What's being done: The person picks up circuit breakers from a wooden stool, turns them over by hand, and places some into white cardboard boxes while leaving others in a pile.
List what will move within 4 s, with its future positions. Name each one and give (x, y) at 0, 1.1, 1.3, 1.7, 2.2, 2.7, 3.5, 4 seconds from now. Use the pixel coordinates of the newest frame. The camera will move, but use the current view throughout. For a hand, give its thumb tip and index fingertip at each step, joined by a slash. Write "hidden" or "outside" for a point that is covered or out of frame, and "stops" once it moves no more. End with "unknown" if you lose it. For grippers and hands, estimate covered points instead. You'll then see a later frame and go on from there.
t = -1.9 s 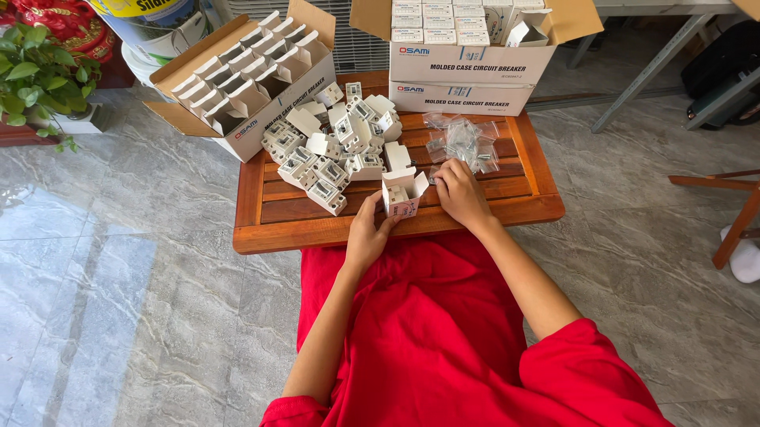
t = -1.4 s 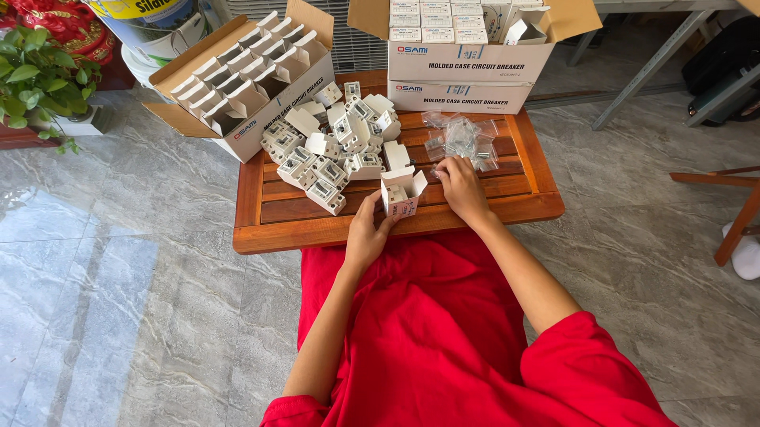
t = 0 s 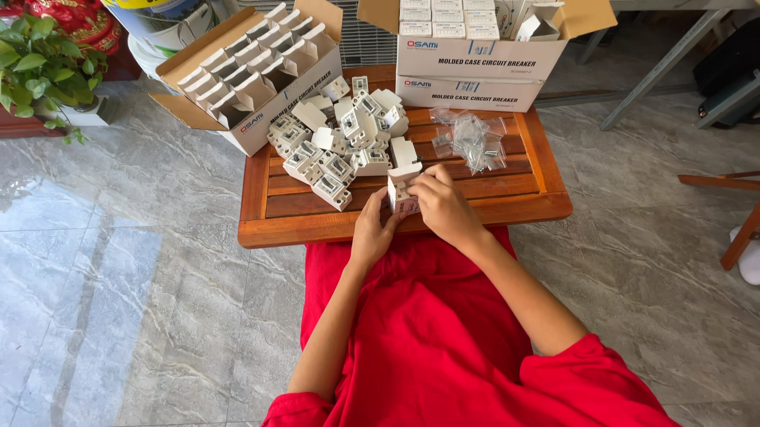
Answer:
small white cardboard box with a breaker inside: (404, 193) (408, 195) (408, 194) (406, 197) (405, 197) (405, 196) (455, 86) outside
left hand: (405, 213)/(392, 187) (405, 214)/(396, 185) (405, 214)/(397, 185) (403, 215)/(393, 188) (404, 215)/(386, 176) (403, 214)/(400, 188) (433, 127)/(427, 90) (443, 87)/(453, 45)
right hand: (419, 191)/(410, 194) (444, 187)/(438, 167) (431, 191)/(427, 168) (417, 190)/(411, 184) (418, 196)/(410, 187) (415, 207)/(407, 194) (451, 92)/(473, 69) outside

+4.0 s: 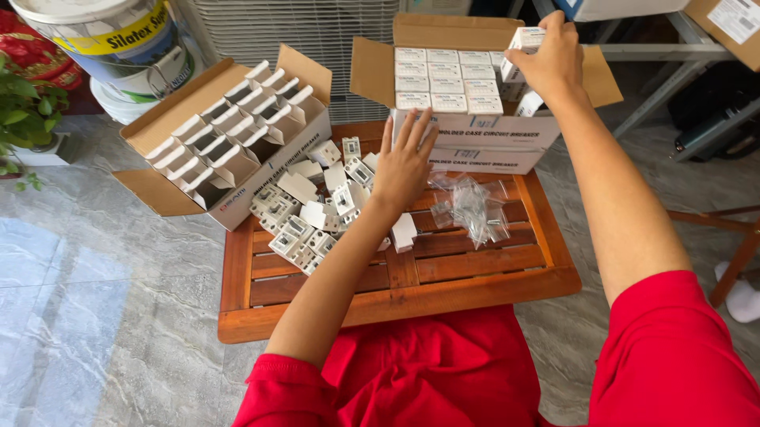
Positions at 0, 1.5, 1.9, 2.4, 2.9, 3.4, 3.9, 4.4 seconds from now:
small white cardboard box with a breaker inside: (522, 53) (540, 88) stops
white circuit breaker: (290, 241) (290, 241) (315, 281) (434, 356) (395, 405) (442, 383) (444, 387) (442, 396)
left hand: (430, 165)/(439, 124) (295, 271)/(258, 239) (346, 309)/(294, 279) outside/(417, 362) outside/(380, 403) outside/(442, 390) outside/(439, 388) outside/(432, 381)
right hand: (506, 52)/(542, 29) (364, 284)/(364, 264) (391, 305)/(385, 286) (446, 407)/(447, 340) outside/(405, 391) outside/(455, 363) outside/(457, 365) outside/(462, 362)

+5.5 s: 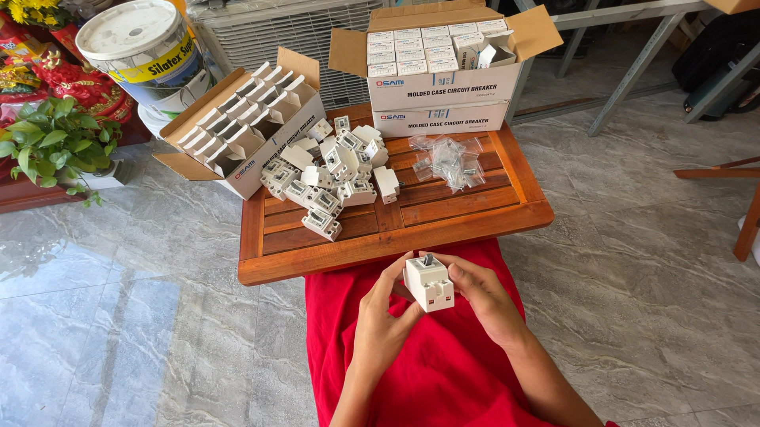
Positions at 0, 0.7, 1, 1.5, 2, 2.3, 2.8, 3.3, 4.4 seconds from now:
left hand: (428, 297)/(411, 255) (422, 297)/(408, 252) (416, 289)/(412, 250) (417, 300)/(395, 246) (420, 297)/(396, 243) (419, 296)/(399, 245) (435, 308)/(398, 242) (438, 313)/(412, 256) (433, 310)/(397, 249)
right hand: (450, 269)/(425, 254) (458, 263)/(427, 249) (446, 282)/(427, 243) (438, 311)/(428, 247) (431, 312)/(428, 248) (430, 311)/(426, 246) (434, 304)/(423, 288) (439, 301)/(425, 271) (428, 305)/(422, 281)

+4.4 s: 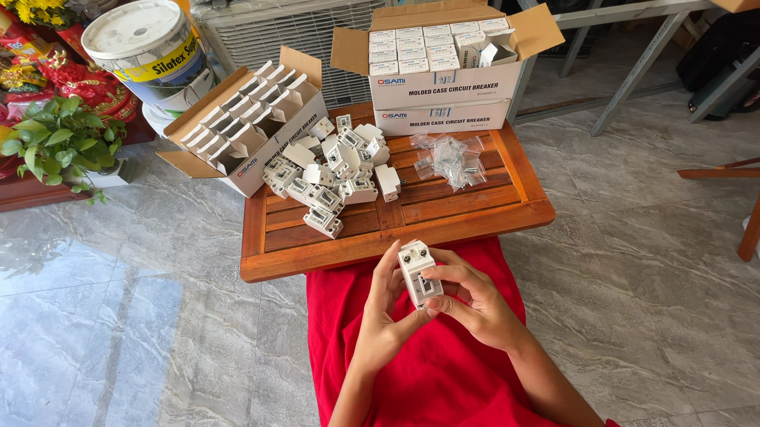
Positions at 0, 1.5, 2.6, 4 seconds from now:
left hand: (435, 307)/(399, 246) (412, 298)/(397, 249) (428, 298)/(401, 249) (433, 301)/(402, 248)
right hand: (430, 302)/(425, 278) (443, 286)/(433, 249) (438, 292)/(434, 233) (450, 281)/(422, 256)

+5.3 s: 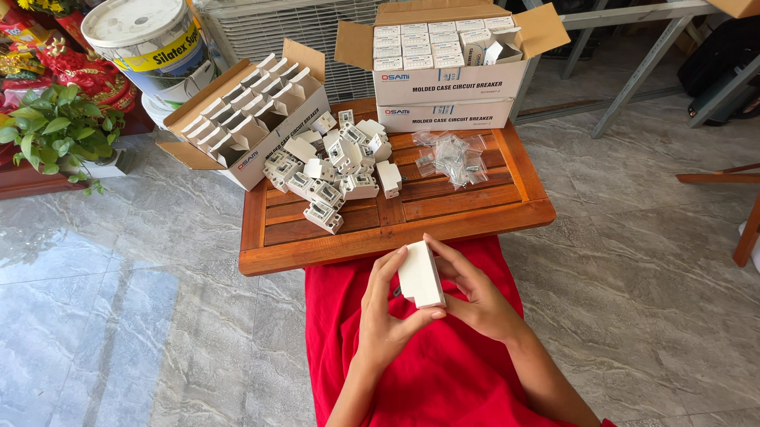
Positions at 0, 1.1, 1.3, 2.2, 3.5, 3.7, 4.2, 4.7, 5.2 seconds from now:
white circuit breaker: (420, 274) (409, 294) (413, 293) (423, 279) (426, 257) (433, 255) (454, 246) (470, 244) (488, 250)
left hand: (443, 312)/(407, 252) (381, 303)/(413, 259) (395, 300)/(400, 250) (414, 295)/(415, 257) (411, 283)/(411, 249) (415, 280)/(415, 246) (439, 274)/(444, 243) (501, 136)/(491, 114) (525, 84)/(504, 67)
right hand: (429, 301)/(428, 239) (431, 278)/(412, 269) (432, 278)/(416, 269) (444, 295)/(450, 319) (446, 260)/(444, 245) (455, 254)/(435, 233) (451, 252)/(449, 227) (477, 239)/(469, 232) (491, 245)/(489, 247)

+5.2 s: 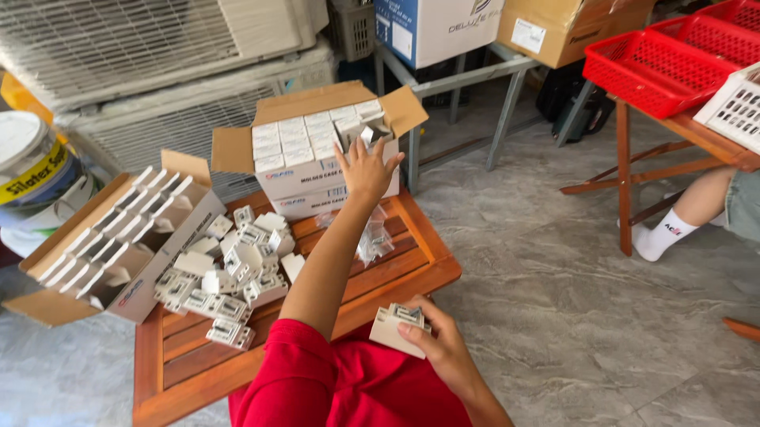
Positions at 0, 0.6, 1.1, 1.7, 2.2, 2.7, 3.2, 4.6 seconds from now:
white circuit breaker: (400, 330) (387, 316) (308, 340) (301, 311) (297, 313) (291, 315) (290, 313) (299, 318)
small white cardboard box with open flaps: (374, 135) (330, 171) (307, 315) (310, 321) (308, 321) stops
left hand: (403, 153)/(383, 140) (317, 172)/(312, 161) (318, 323)/(297, 303) (328, 317)/(301, 310) (315, 325)/(295, 307) (319, 328)/(290, 308) (320, 327)/(289, 306) (319, 327)/(266, 308)
right hand: (401, 325)/(402, 325) (394, 330)/(395, 303) (313, 355)/(318, 323) (301, 325)/(308, 294) (309, 329)/(302, 307) (314, 332)/(303, 316) (311, 336)/(305, 317) (309, 343)/(308, 314)

